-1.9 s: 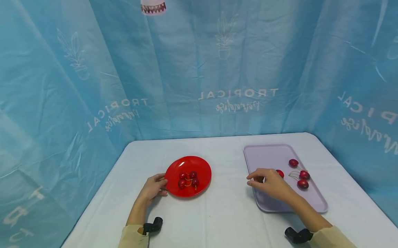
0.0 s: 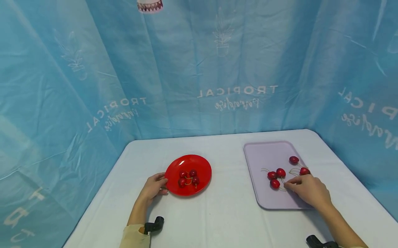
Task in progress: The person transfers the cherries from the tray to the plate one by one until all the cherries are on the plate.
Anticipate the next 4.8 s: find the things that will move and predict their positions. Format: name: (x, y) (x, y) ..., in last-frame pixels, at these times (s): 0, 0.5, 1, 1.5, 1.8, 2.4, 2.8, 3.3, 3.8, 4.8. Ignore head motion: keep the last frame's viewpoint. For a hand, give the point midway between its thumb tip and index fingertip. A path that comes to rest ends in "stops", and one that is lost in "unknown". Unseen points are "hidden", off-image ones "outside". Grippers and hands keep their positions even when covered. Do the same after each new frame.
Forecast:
pair of red cherries: (278, 179) (276, 177) (276, 174) (270, 171) (263, 170) (245, 169) (235, 168) (225, 167) (217, 167) (203, 169)
right hand: (288, 186) (287, 183) (285, 178) (279, 175) (270, 174) (253, 172) (243, 170) (234, 169) (224, 168) (210, 169)

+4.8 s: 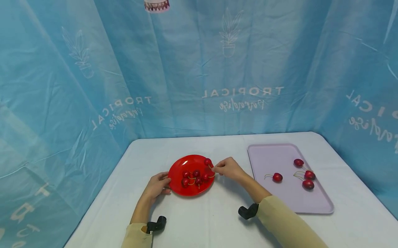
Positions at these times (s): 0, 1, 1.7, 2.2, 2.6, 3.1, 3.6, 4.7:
pair of red cherries: (206, 169) (199, 175) stops
right hand: (214, 170) (207, 177) (217, 174) (227, 175) (237, 175) (251, 174) (262, 175) (265, 177)

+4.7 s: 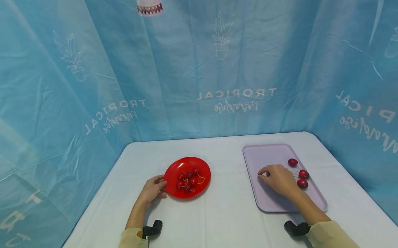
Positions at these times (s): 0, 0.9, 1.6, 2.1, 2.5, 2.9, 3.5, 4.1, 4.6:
single red cherry: hidden (261, 186) (251, 179) (248, 178) (240, 177) (234, 176) (226, 173) (215, 172) (208, 168)
right hand: (260, 177) (261, 176) (258, 171) (255, 170) (248, 170) (242, 169) (233, 167) (223, 166) (216, 164)

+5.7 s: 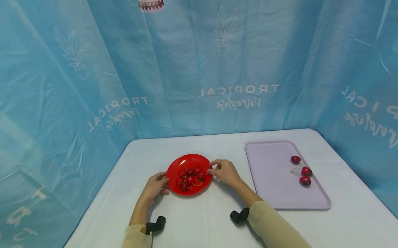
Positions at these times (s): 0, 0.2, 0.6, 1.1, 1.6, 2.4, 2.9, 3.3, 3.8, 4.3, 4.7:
right hand: (209, 169) (211, 167) (217, 167) (225, 167) (234, 167) (250, 167) (258, 167) (267, 164) (276, 161) (290, 162) (294, 168)

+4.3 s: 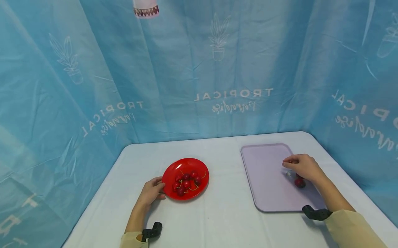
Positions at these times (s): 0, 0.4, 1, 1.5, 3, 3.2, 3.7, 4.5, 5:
pair of red cherries: (300, 180) (300, 180) (298, 181) (291, 179) (263, 173) (259, 173) (250, 170) (230, 171) (216, 174)
right hand: (285, 164) (289, 170) (290, 174) (287, 167) (268, 164) (264, 164) (255, 162) (234, 163) (220, 164)

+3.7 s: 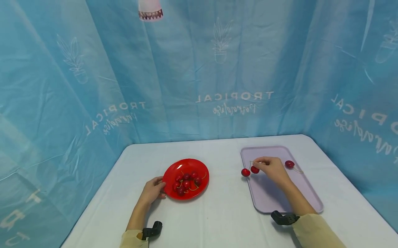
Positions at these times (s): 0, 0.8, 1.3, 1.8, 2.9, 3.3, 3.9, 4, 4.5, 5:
pair of red cherries: (250, 171) (230, 172) (216, 174) (206, 177) (190, 183) stops
right hand: (255, 163) (234, 164) (220, 165) (207, 169) (198, 177) (205, 175) (214, 174) (216, 173) (229, 172) (239, 172)

